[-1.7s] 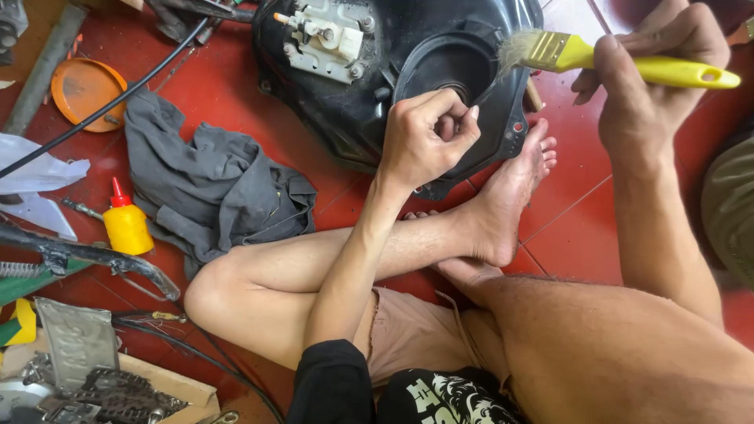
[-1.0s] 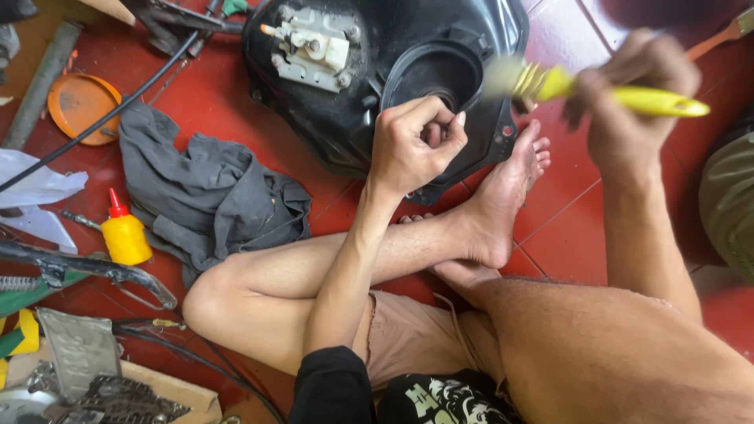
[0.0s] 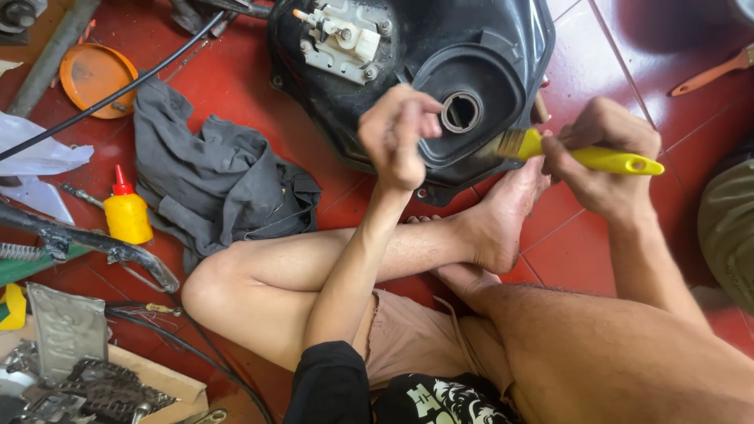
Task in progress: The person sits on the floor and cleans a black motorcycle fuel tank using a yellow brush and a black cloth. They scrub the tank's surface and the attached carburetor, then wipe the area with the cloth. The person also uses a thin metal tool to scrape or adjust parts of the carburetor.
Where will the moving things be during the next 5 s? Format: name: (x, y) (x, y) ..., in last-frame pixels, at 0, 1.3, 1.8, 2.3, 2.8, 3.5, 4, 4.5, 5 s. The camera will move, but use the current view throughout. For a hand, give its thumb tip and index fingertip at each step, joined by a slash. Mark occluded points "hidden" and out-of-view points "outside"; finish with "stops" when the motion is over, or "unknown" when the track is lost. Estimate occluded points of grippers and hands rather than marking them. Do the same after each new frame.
yellow paintbrush: (571, 154) (466, 135) (463, 135) (452, 124) (442, 162) (444, 162) (468, 140) (470, 152) (449, 136)
left hand: (417, 109)/(440, 112) (365, 117)/(365, 93) (367, 114)/(369, 99) (358, 117)/(370, 90) (345, 117)/(366, 99) (343, 124)/(340, 98) (356, 132)/(320, 92) (305, 132)/(246, 109) (265, 169)/(255, 152)
right hand: (546, 141)/(569, 151) (449, 128)/(469, 145) (448, 131)/(472, 147) (447, 114)/(468, 134) (431, 159)/(455, 172) (430, 159)/(445, 163) (457, 155)/(472, 152) (460, 160)/(485, 156) (433, 141)/(457, 146)

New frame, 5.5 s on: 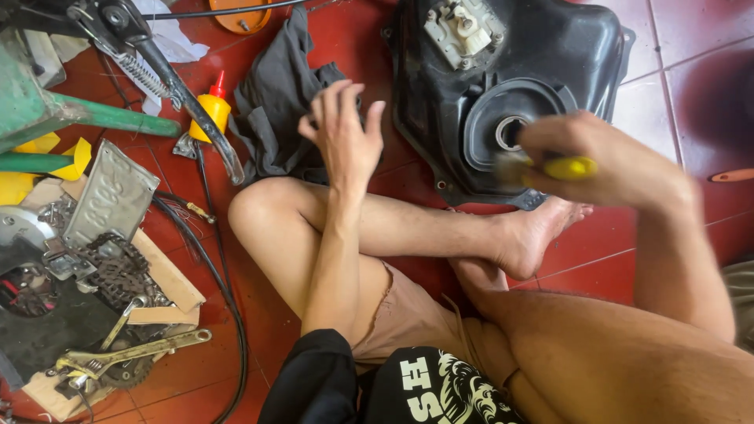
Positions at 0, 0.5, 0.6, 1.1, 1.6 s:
yellow paintbrush: (544, 168) (651, 212) (642, 218) (592, 207) (599, 209)
dark grey cloth: (286, 112) (303, 126) stops
left hand: (380, 104)/(363, 89) (494, 158)/(479, 154) (503, 143)/(477, 148) (514, 130)/(485, 134) (429, 111)/(437, 109)
right hand: (534, 186)/(550, 176) (635, 209)/(664, 217) (626, 214)/(652, 220) (583, 208)/(580, 203) (593, 212)/(609, 215)

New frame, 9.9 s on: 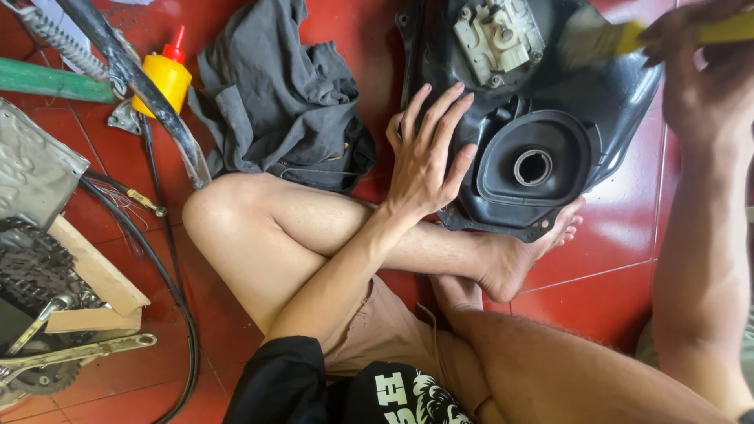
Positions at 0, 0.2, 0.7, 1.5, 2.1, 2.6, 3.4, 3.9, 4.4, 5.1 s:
yellow paintbrush: (660, 35) (658, 41) (527, 41) outside (459, 17) outside (472, 83) (452, 202) (427, 343) (529, 27)
left hand: (476, 146)/(469, 96) (467, 144)/(448, 96) (404, 130)/(387, 94) (371, 116)/(366, 79) (380, 114)/(376, 77) (386, 111)/(382, 75) (391, 107)/(384, 76) (382, 113)/(383, 81) (401, 132)/(391, 87) (417, 113)/(411, 86)
right hand: (681, 22)/(677, 29) (660, 31)/(699, 21) (518, 51)/(521, 24) outside (458, 8)/outside outside (478, 93)/(475, 75) unknown

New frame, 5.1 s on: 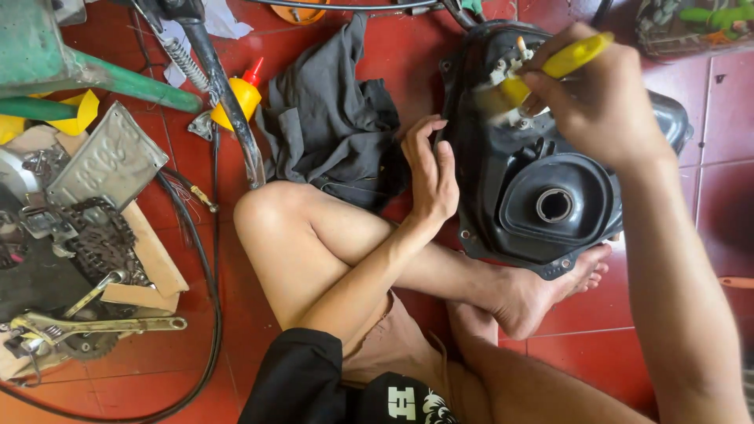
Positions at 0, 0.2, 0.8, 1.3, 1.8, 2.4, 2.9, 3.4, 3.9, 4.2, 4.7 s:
yellow paintbrush: (542, 78) (545, 74) (643, 104) (658, 125) (688, 118) (622, 117) (696, 206) hidden hidden hidden hidden
dark grey cloth: (332, 127) (332, 127) (332, 127) (332, 127) (332, 127) (332, 127) (310, 107) (382, 154) (447, 155) (443, 172) (476, 177)
black motorcycle fuel tank: (558, 141) (558, 141) (558, 141) (558, 141) (548, 146) (523, 148) (523, 158) stops
thin metal tool with wooden handle: hidden hidden hidden hidden hidden hidden outside outside outside outside (741, 263)
left hand: (447, 145)/(444, 123) (447, 142)/(443, 121) (446, 143)/(442, 122) (452, 144)/(447, 121) (500, 166)/(441, 112) (466, 171)/(419, 136) (337, 137)/(329, 131) (483, 198)/(487, 191) (588, 230)/(609, 231) (645, 251)/(664, 233) (637, 278)/(687, 245)
right hand: (538, 73)/(548, 56) (538, 84)/(544, 64) (648, 106)/(658, 96) (661, 123)/(666, 117) (702, 117)/(724, 115) (618, 121)/(646, 110) (705, 186)/(737, 190) (556, 236)/(586, 205) (561, 247)/(579, 244) (606, 251)/(635, 236) (608, 246)/(624, 249)

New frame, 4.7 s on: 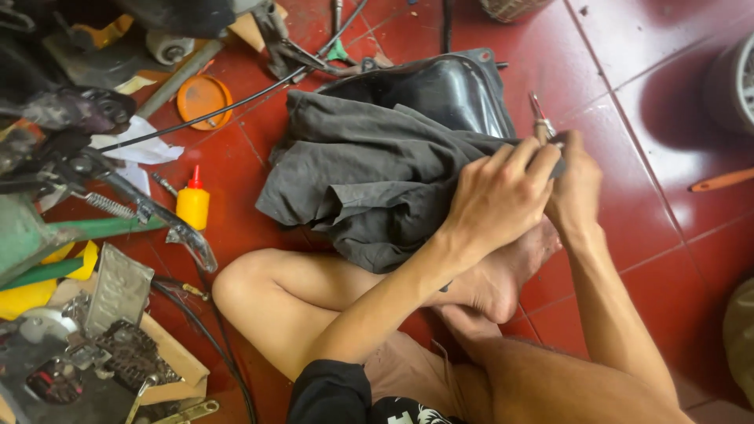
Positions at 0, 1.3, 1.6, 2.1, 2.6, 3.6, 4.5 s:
dark grey cloth: (371, 177) (294, 210) (279, 220) (301, 170) (312, 193) (301, 190) (305, 189)
thin metal tool with wooden handle: (542, 132) (255, 145) (254, 139) (293, 117) (322, 82) (230, 66) (228, 72)
left hand: (542, 171)/(550, 125) (296, 178)/(225, 174) (253, 201)/(246, 203) (351, 197)/(321, 136) (358, 186)/(346, 170) (335, 165)/(329, 151) (347, 164)/(324, 153)
right hand: (533, 151)/(551, 143) (467, 151)/(473, 123) (450, 162)/(453, 137) (457, 156)/(463, 139) (442, 176)/(442, 149) (406, 138)/(436, 106) (409, 157)/(437, 131)

